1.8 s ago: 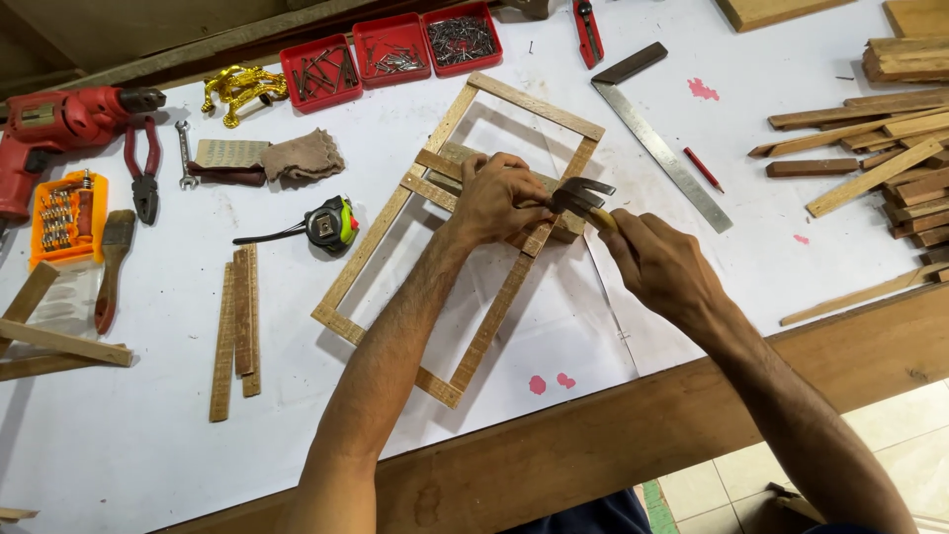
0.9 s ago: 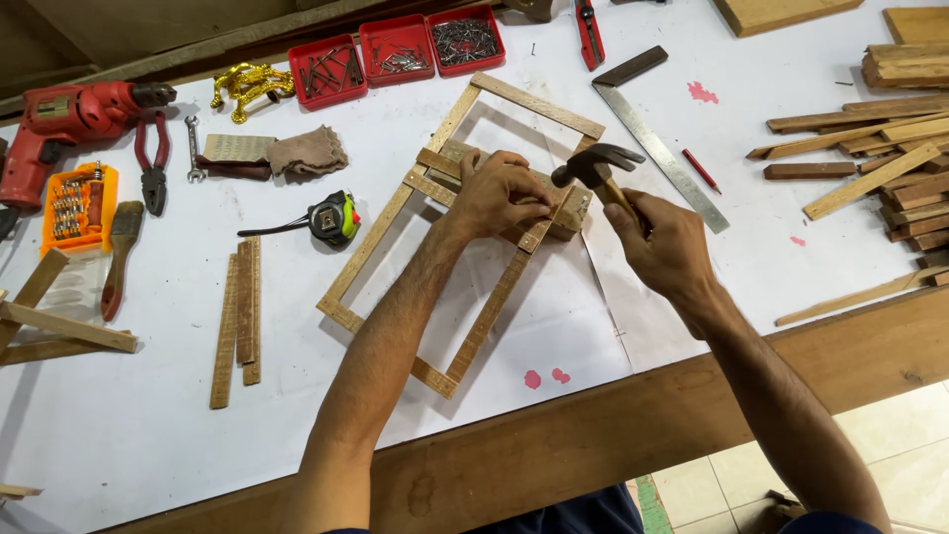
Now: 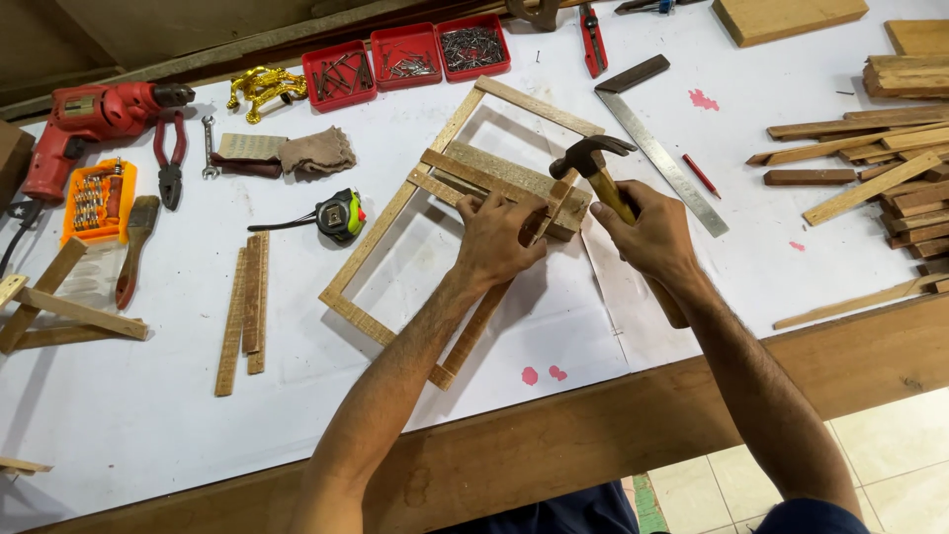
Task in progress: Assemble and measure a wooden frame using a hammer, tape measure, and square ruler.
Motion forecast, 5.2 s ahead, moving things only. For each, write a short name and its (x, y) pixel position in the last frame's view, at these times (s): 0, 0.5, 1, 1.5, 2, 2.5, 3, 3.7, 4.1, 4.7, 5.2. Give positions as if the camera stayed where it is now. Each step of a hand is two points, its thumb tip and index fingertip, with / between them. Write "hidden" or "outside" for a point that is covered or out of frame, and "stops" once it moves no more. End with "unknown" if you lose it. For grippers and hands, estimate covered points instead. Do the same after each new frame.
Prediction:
claw hammer with wooden handle: (609, 193) (620, 185) (622, 185) (615, 201) (583, 228) (578, 227) (570, 232) (574, 229) (575, 224) (569, 235) (566, 240)
rectangular wooden frame: (463, 230) (470, 203) (463, 193) (444, 228) (440, 241) (440, 254) stops
short dark wooden slat: (489, 182) (496, 155) (492, 145) (467, 182) (467, 192) (469, 193) (467, 194) stops
left hand: (553, 245)/(543, 207) (554, 203)/(552, 175) (548, 198)/(548, 181) (531, 240)/(526, 212) (526, 246)/(524, 232) (528, 256)/(524, 226) (535, 257)/(517, 202) (532, 256)/(510, 203) (532, 260)/(510, 202) stops
right hand: (594, 208)/(606, 194) (608, 200)/(619, 190) (609, 200)/(619, 188) (601, 216)/(611, 202) (585, 244)/(586, 216) (580, 242)/(581, 214) (575, 250)/(575, 220) (577, 248)/(576, 219) (579, 246)/(583, 212) (576, 259)/(579, 229) (571, 261)/(578, 236)

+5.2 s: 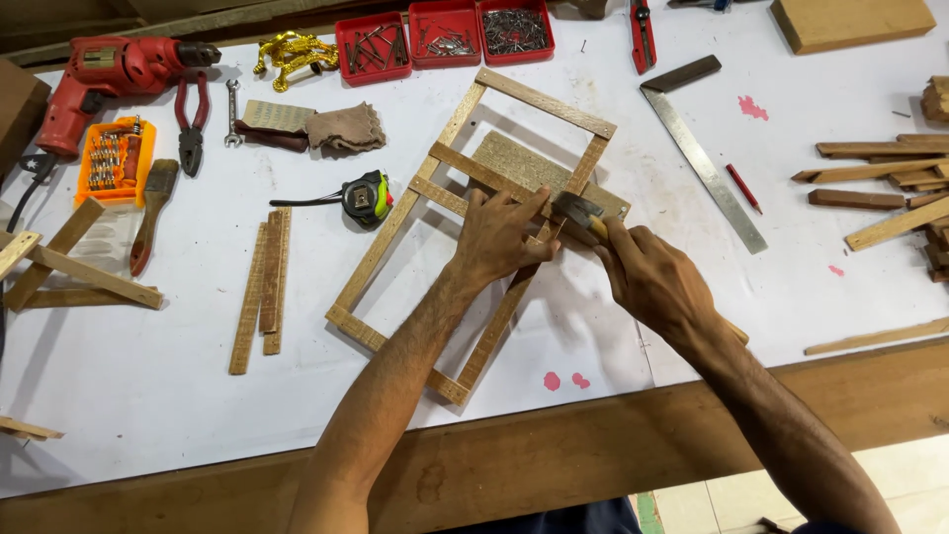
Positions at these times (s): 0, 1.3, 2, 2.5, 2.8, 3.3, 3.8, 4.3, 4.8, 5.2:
claw hammer with wooden handle: (599, 230) (602, 221) (653, 191) (632, 204) (649, 224) stops
rectangular wooden frame: (472, 233) (469, 232) (450, 222) (454, 232) (454, 233) (460, 217) (435, 240) (453, 238) (478, 246) (487, 242)
short dark wooden slat: (497, 181) (496, 180) (477, 169) (482, 184) (482, 184) (492, 182) (476, 211) (498, 206) (513, 199) (510, 195)
left hand: (563, 253)/(547, 190) (560, 253)/(544, 188) (551, 236)/(544, 186) (542, 247)/(540, 201) (547, 246)/(541, 205) (516, 280)/(542, 243) (497, 295)/(520, 259) (509, 226)/(503, 199) (441, 168)/(446, 152) (441, 165)/(445, 154)
right hand: (601, 252)/(611, 227) (602, 240)/(607, 218) (644, 203)/(656, 182) (632, 218)/(640, 191) (568, 260)/(581, 211) (612, 227)/(618, 219) (544, 209)/(557, 180) (561, 151)/(551, 143) (555, 133)/(547, 133) (478, 190)/(482, 167)

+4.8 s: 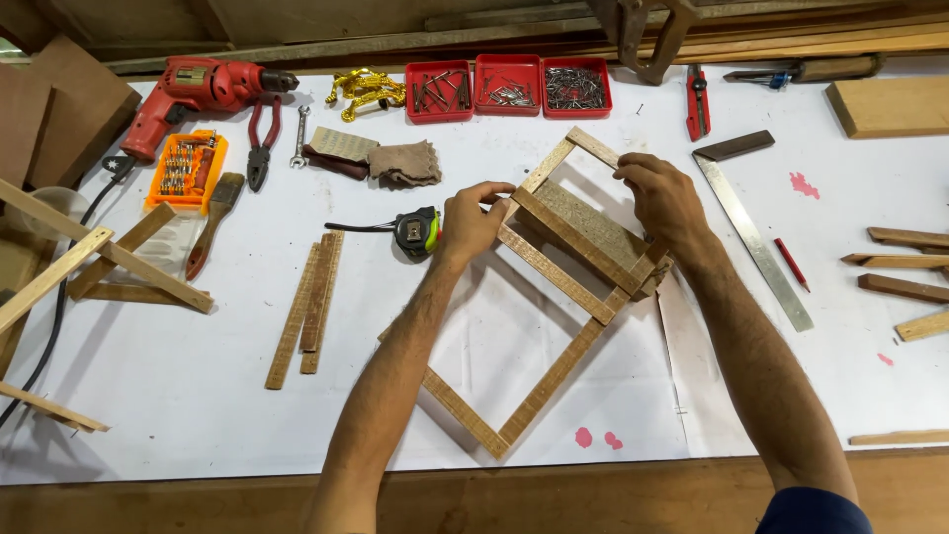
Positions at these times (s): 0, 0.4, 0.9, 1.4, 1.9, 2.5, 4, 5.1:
claw hammer with wooden handle: (708, 282) (708, 282) (708, 282) (708, 282) (708, 282) (708, 282) (708, 282) (720, 249)
rectangular wooden frame: (531, 282) (540, 279) (544, 278) (545, 279) (547, 282) stops
short dark wooden slat: (575, 242) (574, 237) (573, 236) (574, 237) (579, 244) (594, 251) stops
left hand: (507, 203)/(513, 188) (507, 200)/(511, 190) (510, 200)/(512, 193) (510, 200)/(512, 194) (513, 201)/(516, 194) (566, 128)/(564, 122) (626, 103)/(626, 93) (599, 206)/(599, 197)
right hand: (622, 183)/(614, 181) (541, 228)/(547, 207) (542, 227)/(548, 206) (542, 228)/(548, 207) (540, 233)/(548, 208) (609, 121)/(607, 113) (634, 96)/(636, 98) (710, 262)/(722, 264)

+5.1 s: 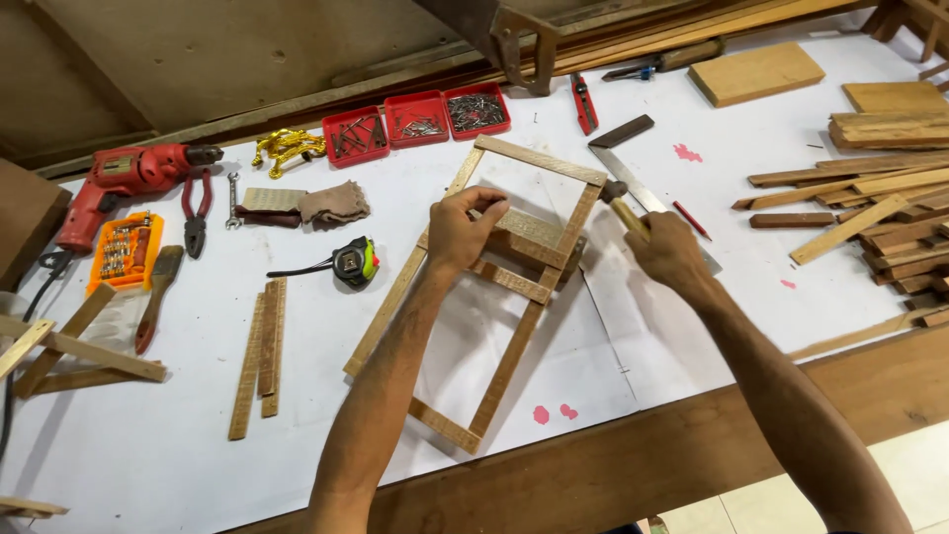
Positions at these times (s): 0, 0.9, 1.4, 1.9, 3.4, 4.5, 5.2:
claw hammer with wooden handle: (633, 223) (537, 204) (555, 239) (601, 216) (506, 207) (495, 213) (494, 214)
rectangular wooden frame: (482, 285) (475, 276) (472, 283) (439, 295) (468, 288) (476, 298) (474, 296)
thick wooden block: (526, 237) (526, 237) (526, 237) (507, 218) (504, 203) stops
short dark wooden slat: (509, 243) (487, 229) (493, 244) (464, 253) (496, 247) (506, 266) (505, 265)
left hand: (506, 202)/(505, 194) (429, 206)/(427, 197) (429, 206)/(430, 197) (399, 207)/(401, 200) (450, 202)/(450, 196) (454, 214)/(457, 208) (463, 216)/(461, 211)
right hand: (627, 236)/(640, 236) (533, 227)/(547, 215) (548, 267)/(563, 249) (571, 242)/(595, 217) (483, 221)/(501, 203) (480, 229)/(497, 208) (479, 230)/(495, 210)

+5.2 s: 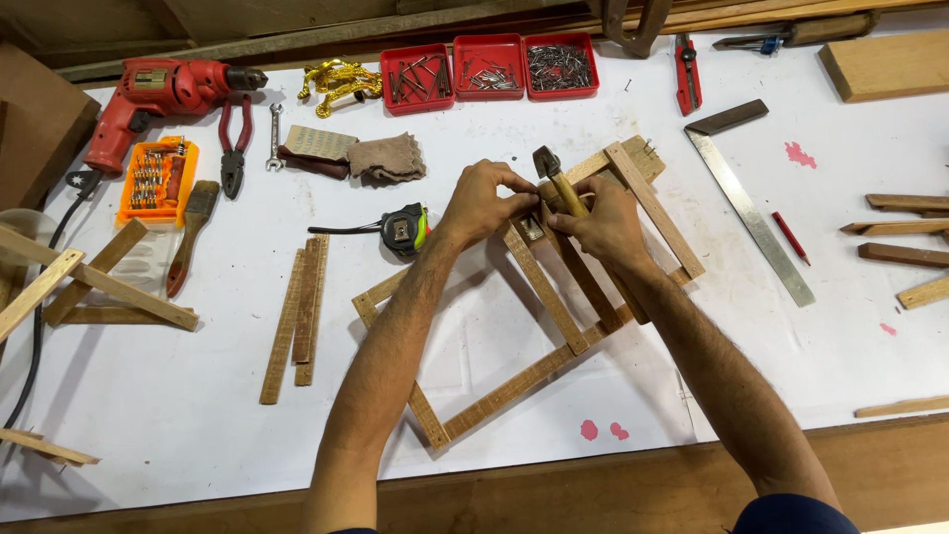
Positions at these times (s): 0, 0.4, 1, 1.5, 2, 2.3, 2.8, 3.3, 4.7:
left hand: (536, 202)/(533, 194) (538, 203)/(533, 197) (540, 207)/(535, 198) (539, 206)/(533, 194) (538, 204)/(532, 196) (539, 203)/(532, 194) (535, 203)/(529, 194) (536, 205)/(520, 196) (509, 205)/(505, 211)
right hand: (552, 220)/(572, 197) (553, 220)/(573, 198) (555, 223)/(573, 200) (571, 219)/(573, 209) (571, 214)/(576, 218) (576, 213)/(579, 219) (576, 211)/(579, 219) (578, 219)/(584, 215) (555, 221)/(561, 210)

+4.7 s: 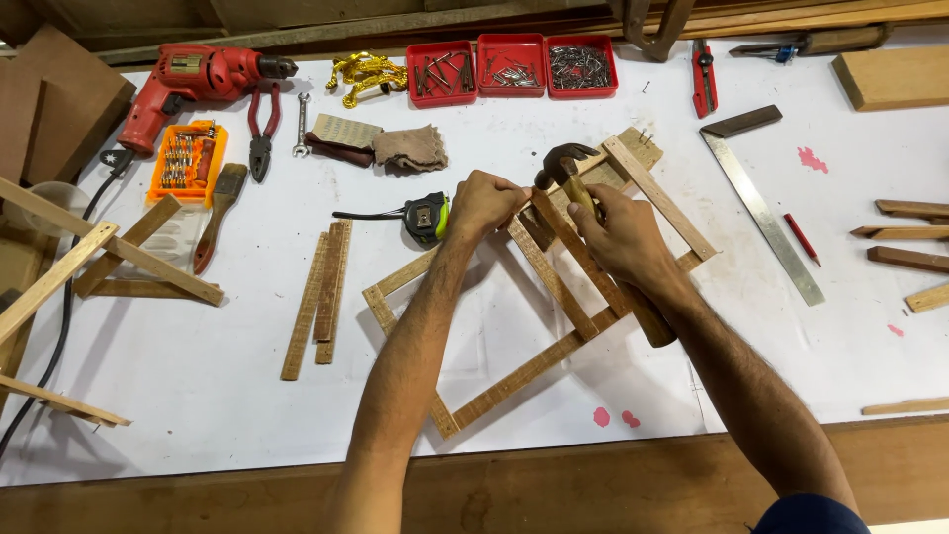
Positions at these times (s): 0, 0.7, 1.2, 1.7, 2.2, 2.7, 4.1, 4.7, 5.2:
claw hammer with wooden handle: (584, 202) (570, 210) (584, 200) (567, 208) (567, 207) (609, 211) (756, 301) stops
rectangular wooden frame: (537, 280) (537, 282) (536, 284) (540, 279) (537, 282) (535, 287) (466, 242) (476, 275) (483, 277)
short dark wooden slat: (580, 252) (576, 254) (576, 254) (577, 250) (576, 253) (582, 256) (509, 225) (517, 246) (523, 248)
left hand: (528, 195)/(524, 201) (527, 197)/(522, 201) (528, 199)/(523, 203) (528, 198)/(523, 201) (529, 199)/(523, 203) (532, 201)/(516, 189) (527, 244)/(520, 240) (552, 255)/(525, 235) (525, 286)/(496, 256)
right hand: (576, 208)/(580, 200) (568, 224)/(570, 225) (575, 219)/(578, 210) (563, 225)/(571, 233) (563, 223)/(572, 228) (596, 220)/(600, 213) (624, 245)/(618, 244) (616, 200)/(619, 205) (612, 230)/(627, 213)

